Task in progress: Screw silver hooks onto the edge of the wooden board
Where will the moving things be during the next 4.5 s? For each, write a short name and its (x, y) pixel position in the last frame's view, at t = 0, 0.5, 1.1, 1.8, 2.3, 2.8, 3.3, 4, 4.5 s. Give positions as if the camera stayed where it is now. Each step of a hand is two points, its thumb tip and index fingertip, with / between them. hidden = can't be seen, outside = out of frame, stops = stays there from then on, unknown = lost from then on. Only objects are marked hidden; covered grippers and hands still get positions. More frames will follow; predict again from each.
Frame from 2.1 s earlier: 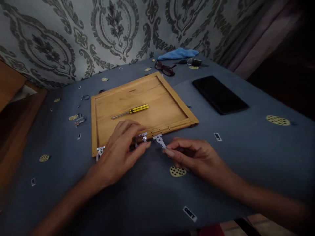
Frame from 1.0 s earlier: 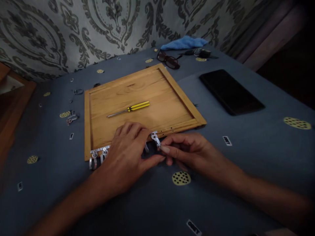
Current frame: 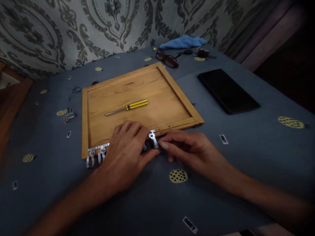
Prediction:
right hand: (160, 143)/(159, 150) (173, 143)/(153, 136) (177, 144)/(151, 138) (179, 144)/(152, 138) (177, 142)/(153, 138) (172, 143)/(153, 138) (172, 143)/(149, 138) (173, 144)/(151, 137) (171, 144)/(154, 139)

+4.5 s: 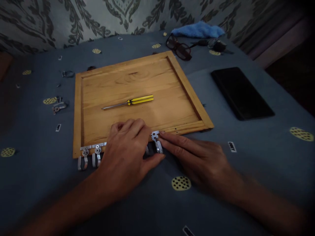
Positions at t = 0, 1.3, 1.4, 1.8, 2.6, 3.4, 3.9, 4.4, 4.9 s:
right hand: (177, 149)/(158, 142) (178, 150)/(157, 143) (178, 150)/(158, 143) (177, 150)/(157, 144) (177, 152)/(157, 144) (176, 152)/(156, 143) (177, 150)/(156, 144) (177, 150)/(157, 144) (183, 148)/(165, 146)

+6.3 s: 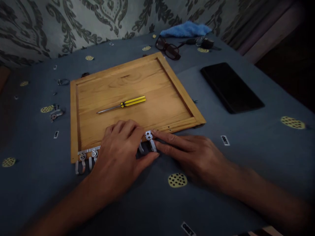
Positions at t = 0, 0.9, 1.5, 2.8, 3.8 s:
left hand: (153, 149)/(147, 138) (154, 149)/(148, 138) (152, 149)/(148, 139) (69, 130)/(96, 132) (56, 97)/(53, 90)
right hand: (176, 146)/(151, 143) (174, 146)/(152, 147) (173, 147)/(152, 148) (183, 145)/(150, 146) (180, 141)/(148, 144)

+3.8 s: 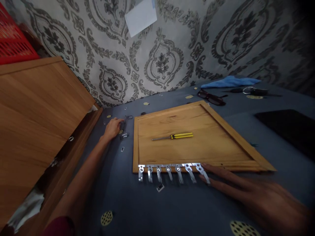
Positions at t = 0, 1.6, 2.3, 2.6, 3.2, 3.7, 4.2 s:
left hand: (124, 125)/(123, 121) (120, 124)/(118, 121) (163, 148)/(159, 145) (197, 160)/(193, 160) (200, 164)/(200, 167) (202, 166)/(201, 169) (202, 165)/(203, 170)

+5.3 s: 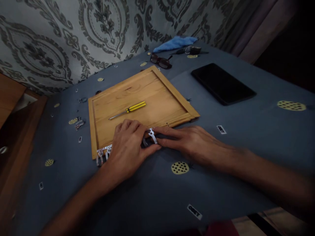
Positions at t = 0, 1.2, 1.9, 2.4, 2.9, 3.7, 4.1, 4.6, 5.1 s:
yellow and black screwdriver: (129, 110) (129, 109) (144, 104) (138, 115) (138, 119) (132, 123) (135, 120) (139, 116) (135, 121)
right hand: (172, 140)/(153, 143) (141, 105)/(139, 104) (138, 105)/(147, 105) (134, 110)/(145, 111) (133, 121)/(145, 118) (130, 123)/(140, 117) (136, 116)/(134, 107) (134, 110)/(145, 108) (130, 119)/(144, 114)

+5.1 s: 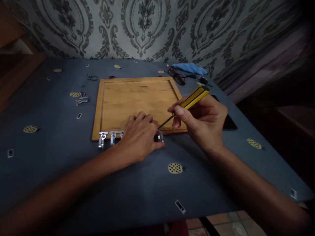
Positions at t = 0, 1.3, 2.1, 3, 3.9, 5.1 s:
yellow and black screwdriver: (178, 111) (173, 112) (178, 113) (175, 111) (189, 102) (173, 107)
right hand: (171, 108)/(177, 110) (172, 112)/(171, 99) (172, 109)/(180, 109) (169, 115)/(171, 110) (177, 93)/(186, 98) (161, 114)/(171, 112)

